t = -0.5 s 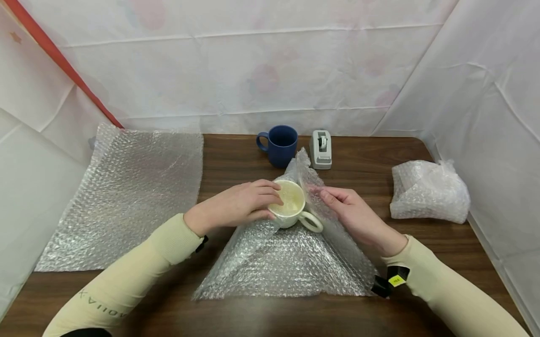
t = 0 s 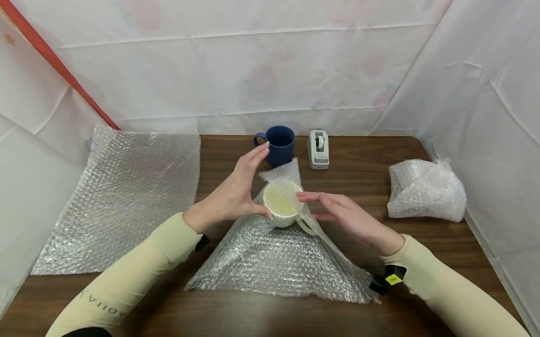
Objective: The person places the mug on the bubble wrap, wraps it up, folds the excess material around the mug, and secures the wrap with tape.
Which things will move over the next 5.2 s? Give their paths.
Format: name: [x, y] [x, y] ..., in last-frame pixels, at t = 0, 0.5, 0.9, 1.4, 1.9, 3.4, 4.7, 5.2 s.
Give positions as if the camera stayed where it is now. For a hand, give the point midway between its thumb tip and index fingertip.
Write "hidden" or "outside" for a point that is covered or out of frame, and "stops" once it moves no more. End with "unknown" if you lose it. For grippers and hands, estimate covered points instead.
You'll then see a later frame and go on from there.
bubble wrap sheet: [284, 240] [284, 240] [283, 240] [281, 241] [281, 241] [302, 234] stops
left hand: [264, 189] [267, 209] [268, 214] [270, 215] [270, 212] [249, 201] [262, 193] [271, 209]
right hand: [303, 197] [299, 206] [306, 208] [296, 212] [284, 218] [288, 217] [291, 205] [288, 209]

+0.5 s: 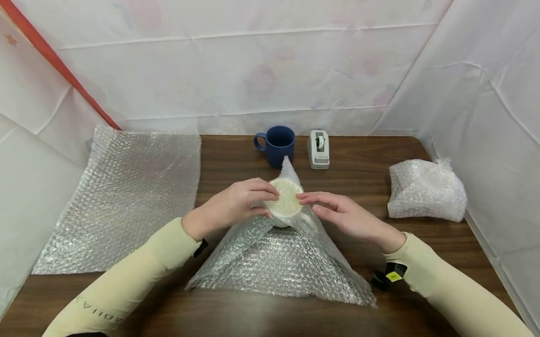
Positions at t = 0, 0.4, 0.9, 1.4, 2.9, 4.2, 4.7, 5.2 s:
bubble wrap sheet: [284, 240] [283, 240] [281, 241] [281, 241] [303, 234] [300, 231] [302, 231] [305, 232]
left hand: [267, 209] [269, 214] [270, 215] [270, 212] [250, 201] [263, 193] [271, 208] [271, 213]
right hand: [299, 206] [306, 208] [296, 212] [285, 218] [288, 217] [292, 205] [288, 209] [293, 213]

